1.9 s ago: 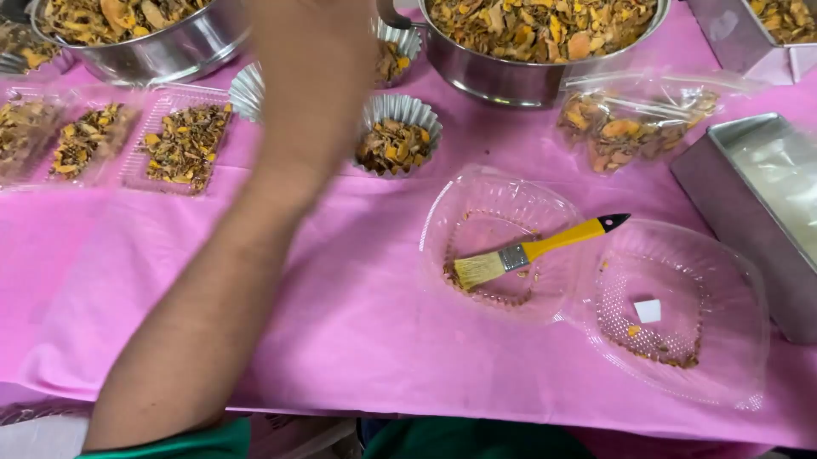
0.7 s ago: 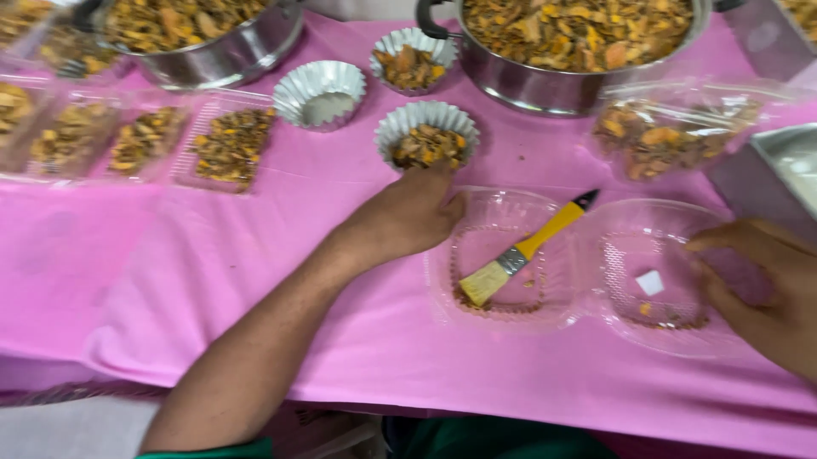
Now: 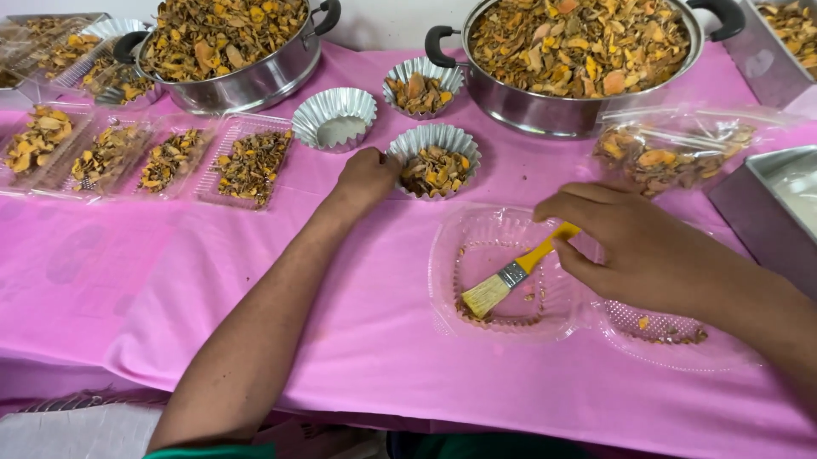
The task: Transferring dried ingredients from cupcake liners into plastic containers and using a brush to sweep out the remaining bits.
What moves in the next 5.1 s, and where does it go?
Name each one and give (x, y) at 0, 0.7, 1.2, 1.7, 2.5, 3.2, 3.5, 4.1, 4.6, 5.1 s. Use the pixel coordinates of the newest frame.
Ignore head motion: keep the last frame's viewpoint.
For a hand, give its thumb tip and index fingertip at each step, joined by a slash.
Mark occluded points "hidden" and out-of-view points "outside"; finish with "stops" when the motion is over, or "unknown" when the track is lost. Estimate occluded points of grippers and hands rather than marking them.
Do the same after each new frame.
yellow-handled paintbrush: (531, 260) (559, 250) (599, 211) (592, 215) (604, 237) (548, 267) (553, 257) (601, 227) (542, 262) (534, 272)
fluted metal cupcake mold: (434, 161) (451, 145) (503, 192) (512, 209) (516, 204) stops
left hand: (400, 155)/(390, 167) (404, 133)/(393, 158) (461, 183)/(465, 172) (477, 194)/(476, 184) (470, 189)/(466, 187) (479, 196)/(478, 193) (482, 199)/(478, 197) stops
right hand: (561, 249)/(535, 225) (587, 251)/(575, 237) (568, 225)/(565, 185) (585, 229)/(636, 241) (604, 214)/(598, 214) (561, 267)/(523, 252) (540, 261)/(533, 253) (552, 237)/(560, 248) (542, 273)/(534, 261) (558, 274)/(524, 257)

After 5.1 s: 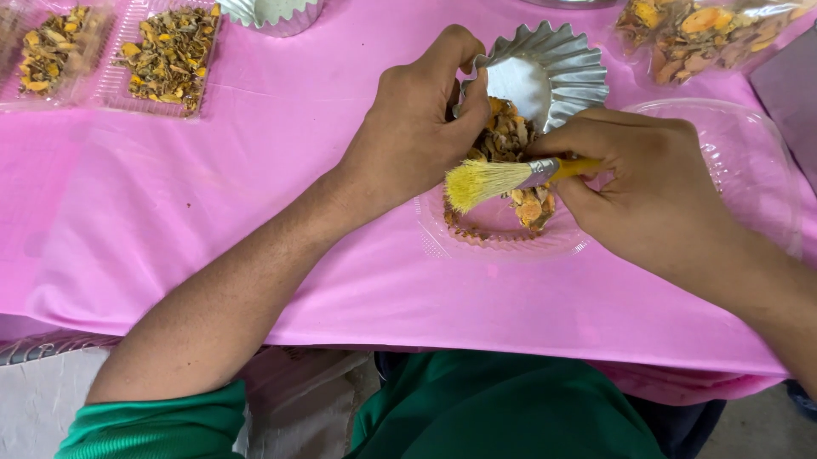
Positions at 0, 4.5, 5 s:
fluted metal cupcake mold: (530, 92) (525, 124) (523, 123)
left hand: (481, 85)/(480, 76) (475, 85)/(467, 99) (475, 84)/(466, 99)

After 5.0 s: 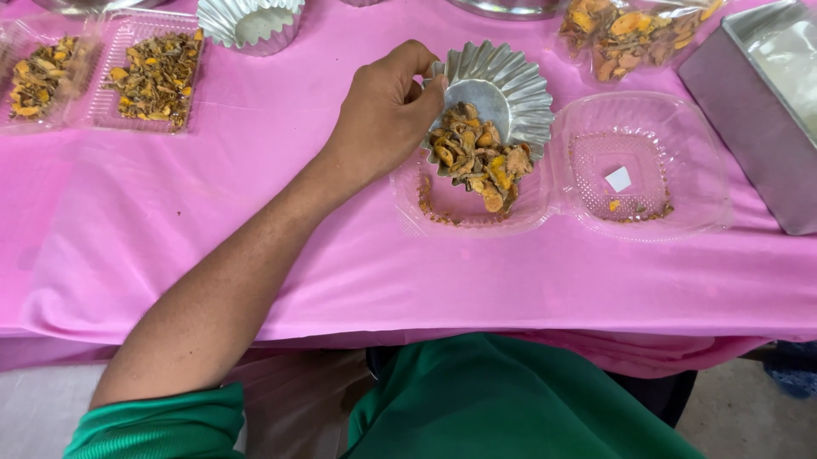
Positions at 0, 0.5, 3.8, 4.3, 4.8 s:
fluted metal cupcake mold: (488, 112) (486, 112) (497, 84) (507, 82) (403, 26)
dried orange turmeric slice: hidden hidden (496, 93) (488, 189) (488, 189)
left hand: (442, 80)/(436, 94) (446, 80)/(435, 95) (441, 65)/(445, 50) (443, 87)/(443, 85) (345, 10)/outside

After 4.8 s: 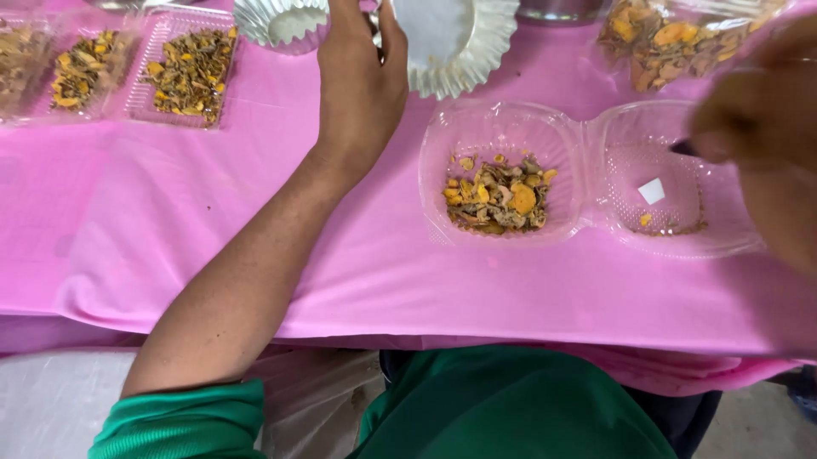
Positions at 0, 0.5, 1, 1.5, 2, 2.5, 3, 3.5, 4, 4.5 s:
yellow-handled paintbrush: (721, 134) (596, 75) (571, 163) (556, 118) (612, 73) (576, 81) (546, 113) (545, 109) (595, 77) (594, 123)
clear plastic clamshell container: (587, 176) (587, 176) (590, 179) (562, 158) stops
dried orange turmeric slice: (521, 199) (521, 199) (521, 199) (521, 199) (485, 169) (498, 112) (531, 156) (541, 148) (487, 73) (492, 74)
left hand: (386, 13)/outside (397, 50)/(397, 59) (474, 122)/(471, 115) (427, 106)/(441, 86) (475, 155)/(467, 169) (490, 91)/(476, 107) (533, 134)/(507, 145) (513, 158)/(531, 157) (468, 104)/(453, 108) (477, 103)/(456, 110)
right hand: (723, 183)/(724, 157) (608, 102)/(602, 91) (567, 182)/(583, 183) (576, 152)/(561, 114) (633, 111)/(634, 82) (602, 121)/(577, 117) (553, 154)/(540, 149) (556, 146)/(551, 141) (610, 109)/(608, 118) (636, 129)/(611, 106)

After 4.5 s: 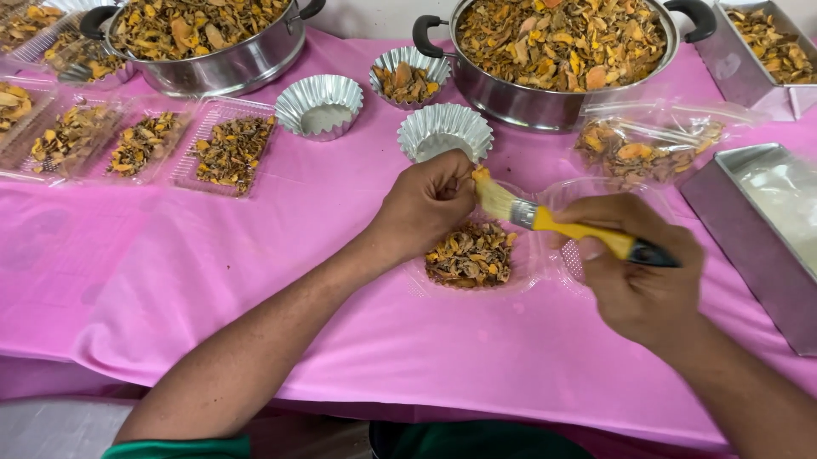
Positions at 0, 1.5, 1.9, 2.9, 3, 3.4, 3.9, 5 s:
yellow-handled paintbrush: (559, 223) (545, 198) (548, 204) (567, 210) (570, 199) (539, 200) (475, 215) hidden
dried orange turmeric slice: (480, 176) (510, 227) (524, 234) (484, 214) (484, 206) (477, 195) hidden (467, 192)
left hand: (469, 195)/(450, 202) (493, 241)/(484, 243) (508, 237)/(514, 246) (472, 220)/(467, 228) (478, 214)/(468, 223) (462, 204)/(463, 211) (471, 199)/(468, 206) (464, 197)/(454, 206)
right hand: (591, 231)/(572, 210) (531, 238)/(527, 207) (539, 233)/(543, 217) (571, 221)/(556, 217) (574, 218)/(554, 216) (554, 236)/(520, 235) (476, 243)/(454, 237) unknown

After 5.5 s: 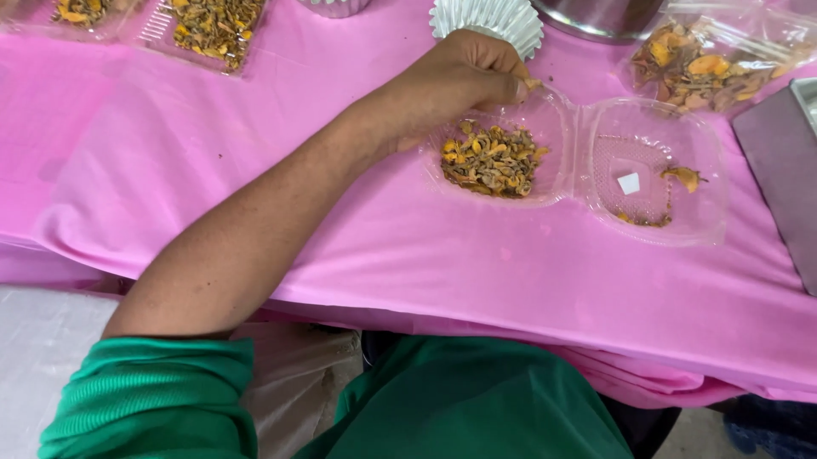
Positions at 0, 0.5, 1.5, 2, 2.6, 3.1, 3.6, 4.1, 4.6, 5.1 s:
yellow-handled paintbrush: hidden (753, 193) (595, 144) (658, 119) (639, 112) (620, 111) (730, 124) (691, 133) (607, 114) (596, 115)
dried orange turmeric slice: (532, 84) (541, 78) (523, 59) (545, 73) (596, 123) (579, 128) (560, 120) (545, 104) (575, 133) (573, 146)
left hand: (525, 92)/(489, 96) (534, 85)/(515, 102) (521, 71)/(525, 68) (538, 91)/(538, 92) (586, 120)/(599, 131) (573, 122)/(576, 142) (550, 121)/(550, 136) (540, 100)/(539, 115) (573, 117)/(549, 145) (572, 146)/(560, 162)

